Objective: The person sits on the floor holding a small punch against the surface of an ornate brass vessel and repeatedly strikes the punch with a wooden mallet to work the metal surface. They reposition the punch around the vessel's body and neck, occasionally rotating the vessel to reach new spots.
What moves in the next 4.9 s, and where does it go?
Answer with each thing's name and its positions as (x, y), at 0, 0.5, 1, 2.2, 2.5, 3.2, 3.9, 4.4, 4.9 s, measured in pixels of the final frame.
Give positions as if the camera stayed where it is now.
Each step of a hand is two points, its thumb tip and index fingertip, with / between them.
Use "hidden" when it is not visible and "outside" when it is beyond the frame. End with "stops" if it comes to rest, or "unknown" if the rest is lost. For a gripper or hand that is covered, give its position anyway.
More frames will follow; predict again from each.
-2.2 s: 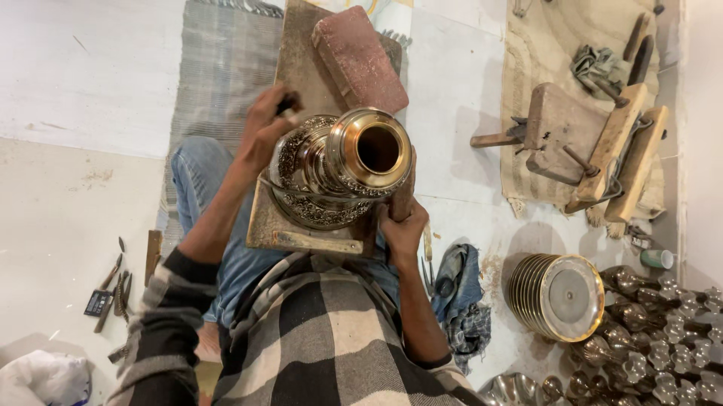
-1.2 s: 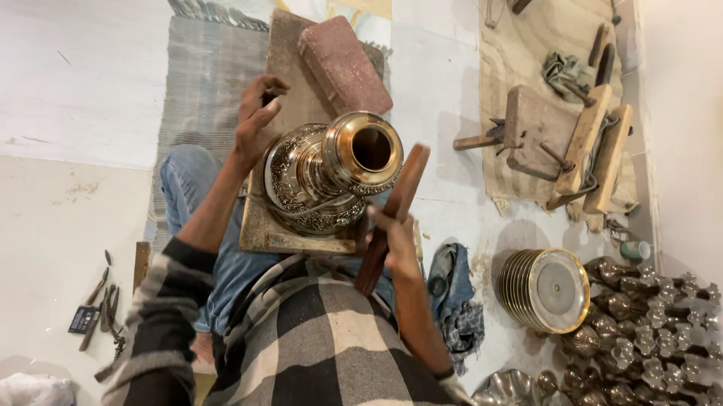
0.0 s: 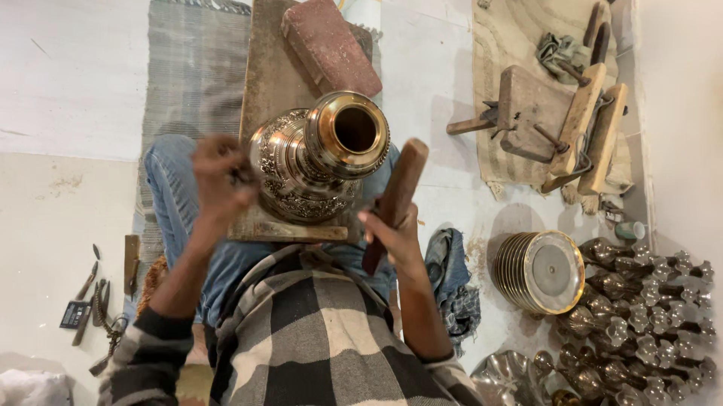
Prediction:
wooden stick mallet: (394, 204) (390, 186) (422, 179) (442, 147) (491, 137) (462, 98) (469, 152) (458, 156) (497, 178)
small dark-handled punch: (239, 176) (246, 119) (217, 119) (411, 139) (412, 138) (392, 144) (397, 147) (394, 149) (397, 174)
left hand: (269, 167)/(261, 168) (272, 102)/(270, 81) (231, 132)/(230, 97) (367, 168)/(406, 121) (386, 162)/(403, 124) (359, 179)/(381, 134) (366, 164)/(384, 134) (363, 161)/(391, 130) (369, 177)/(383, 153)
right hand: (361, 212)/(369, 203) (361, 175)/(371, 176) (384, 177)/(392, 176) (457, 176)/(465, 158) (497, 170)/(502, 152) (501, 154)/(509, 138) (474, 182)/(482, 167) (495, 178)/(499, 164) (509, 194)/(513, 175)

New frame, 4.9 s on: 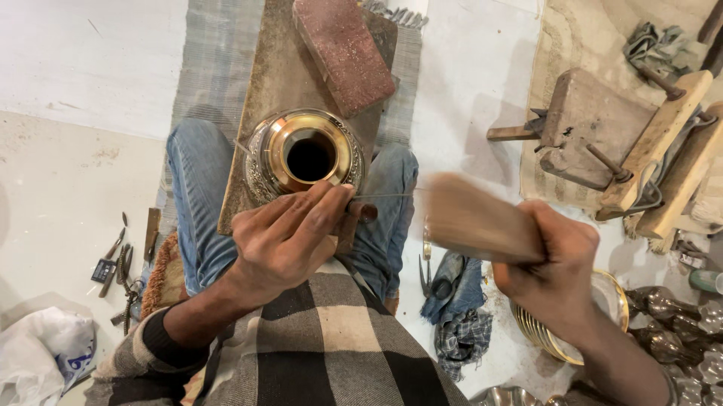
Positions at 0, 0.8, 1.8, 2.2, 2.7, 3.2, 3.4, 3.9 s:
wooden stick mallet: (488, 223) (506, 202) (478, 227) (466, 222) (513, 240) (477, 217) (513, 228) (451, 228)
small dark-handled punch: (357, 209) (370, 190) (351, 190) (369, 200) (352, 199) (358, 194) (369, 203) (347, 198)
left hand: (326, 208)/(340, 185) (330, 195)/(356, 173) (323, 195)/(340, 172) (330, 195)/(362, 180) (324, 201)/(339, 180) (318, 186)/(351, 175) (319, 190)/(360, 182) (327, 208)/(340, 182)
right hand: (500, 246)/(507, 223) (477, 222)/(486, 214) (471, 248)/(480, 238) (466, 236)/(476, 235) (475, 236)/(482, 241) (467, 247)/(479, 243) (460, 240)/(470, 239) (478, 252)/(485, 241)

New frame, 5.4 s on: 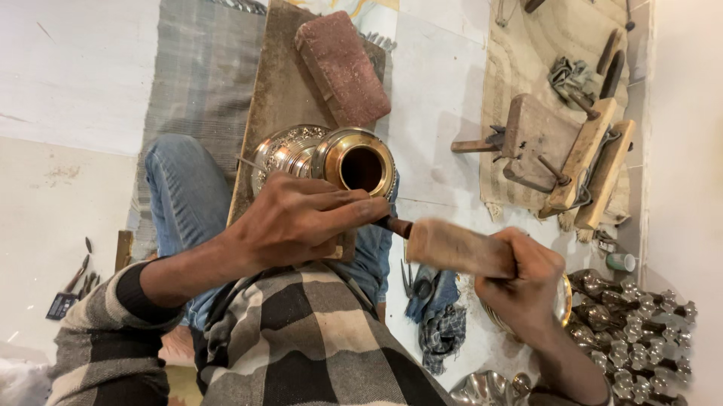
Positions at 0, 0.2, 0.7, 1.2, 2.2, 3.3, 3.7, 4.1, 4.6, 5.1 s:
wooden stick mallet: (465, 250) (478, 276) (502, 230) (461, 234) (484, 235) (524, 256) (500, 263) (514, 293) (505, 256) (520, 277)
small dark-handled punch: (390, 223) (386, 229) (389, 210) (380, 215) (386, 212) (385, 209) (384, 214) (360, 224) (385, 213) (386, 215)
left hand: (359, 208)/(385, 203) (355, 210)/(384, 208) (335, 192)/(390, 192) (335, 195)/(379, 195) (334, 193)/(393, 194) (346, 190)/(388, 196) (330, 183)/(386, 193) (330, 188)/(363, 203) (340, 178)/(387, 197) (328, 174)/(389, 191)
right hand: (478, 252)/(485, 248) (480, 249)/(492, 245) (458, 250)/(465, 248) (476, 248)/(483, 252) (475, 243)/(485, 232) (473, 242)/(480, 251) (476, 241)/(490, 241) (480, 239)/(498, 242) (467, 247)/(476, 246) (476, 245)/(485, 245)

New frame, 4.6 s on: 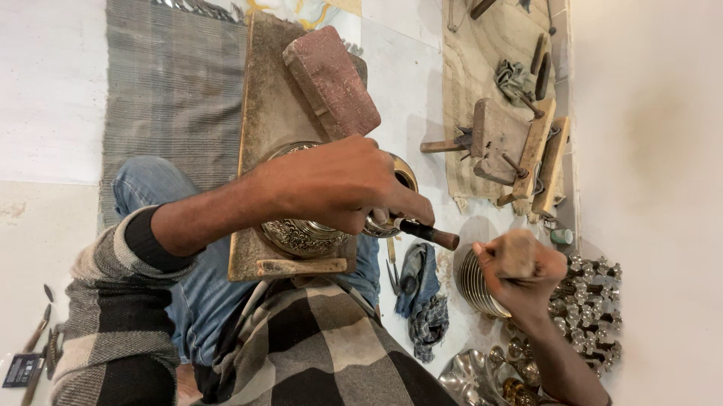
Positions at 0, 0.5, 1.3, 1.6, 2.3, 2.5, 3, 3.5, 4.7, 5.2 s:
wooden stick mallet: (516, 255) (528, 272) (501, 252) (522, 263) (486, 250) (499, 260) (509, 244) (423, 227) (532, 200) (518, 213)
small dark-handled punch: (425, 231) (423, 232) (425, 213) (421, 226) (414, 226) (410, 222) (384, 179) (405, 207) (429, 213) (431, 216)
left hand: (374, 200)/(427, 216) (359, 196)/(424, 210) (373, 198)/(423, 204) (378, 197)/(427, 216) (360, 196)/(415, 209) (353, 192)/(413, 205) (376, 178)/(391, 170) (410, 233)/(415, 197) (399, 231)/(431, 201) (402, 239)/(433, 206)
right hand: (481, 250)/(489, 249) (484, 247)/(492, 245) (488, 248)/(496, 244) (476, 248)/(485, 247) (482, 249)/(490, 247) (491, 248)/(503, 244) (477, 229)/(486, 229) (403, 246)/(409, 213) (531, 243)/(560, 215) (538, 251)/(557, 224)

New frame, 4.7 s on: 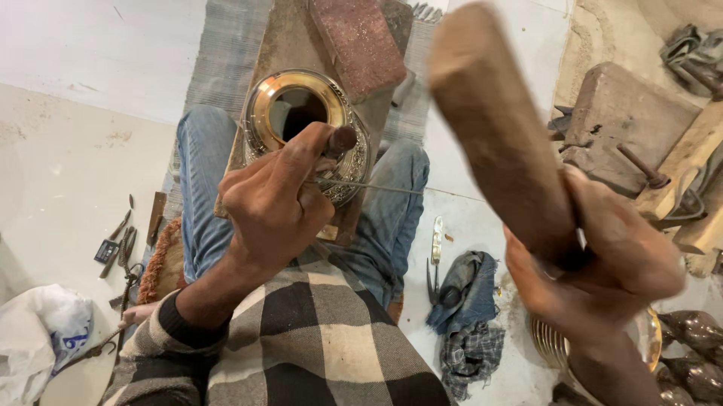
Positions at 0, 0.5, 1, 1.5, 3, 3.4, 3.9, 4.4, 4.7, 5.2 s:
wooden stick mallet: (511, 147) (471, 160) (457, 172) (447, 176) (453, 149) (465, 151) (437, 173) (434, 191) (497, 189) (502, 197)
small dark-handled punch: (337, 144) (338, 149) (335, 152) hidden (322, 130) (329, 165) (334, 167) (340, 168) (343, 169) (350, 167)
left hand: (299, 165)/(319, 119) (301, 175)/(322, 127) (301, 178)/(327, 125) (310, 176)/(333, 132) (292, 165)/(316, 112) (295, 168)/(317, 135) (305, 173)/(316, 142) (298, 176)/(323, 139) (294, 168)/(328, 145) (299, 167)/(331, 144)
right hand: (514, 226)/(548, 171) (517, 239)/(521, 180) (524, 241)/(540, 174) (521, 240)/(523, 175) (501, 204)/(486, 131) (500, 219)/(521, 158) (515, 217)/(516, 159) (525, 231)/(538, 183) (517, 232)/(526, 181) (508, 236)/(522, 183)

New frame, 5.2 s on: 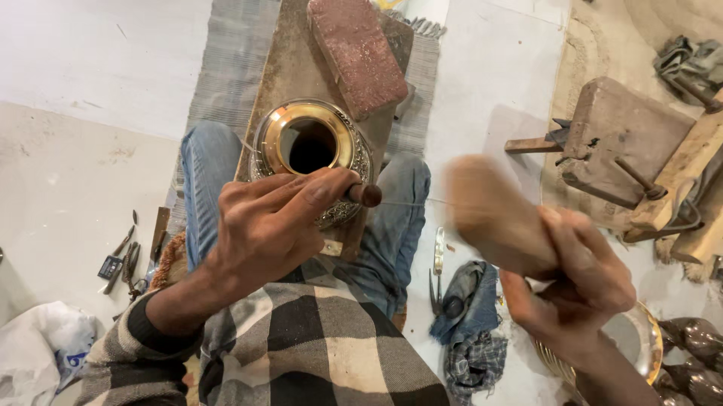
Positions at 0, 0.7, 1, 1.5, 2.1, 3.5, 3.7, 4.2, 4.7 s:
wooden stick mallet: (505, 220) (559, 167) (470, 185) (485, 195) (475, 245) (469, 225) (598, 236) (460, 191) (528, 233)
small dark-handled punch: (359, 193) (363, 169) (353, 169) (342, 197) (352, 202) (368, 195) (362, 177) (340, 176) (339, 201)
left hand: (310, 192)/(342, 172) (301, 197)/(344, 150) (302, 197)/(341, 147) (299, 188)/(328, 176) (312, 196)/(333, 176) (314, 195)/(348, 171) (302, 198)/(342, 152) (288, 188)/(329, 152) (311, 191)/(325, 176)
right hand: (511, 256)/(524, 208) (519, 233)/(537, 191) (530, 220)/(552, 164) (483, 242)/(508, 198) (500, 267)/(510, 225) (500, 271)/(517, 222) (513, 259)/(532, 235) (498, 242)/(500, 181) (501, 249)/(501, 224)

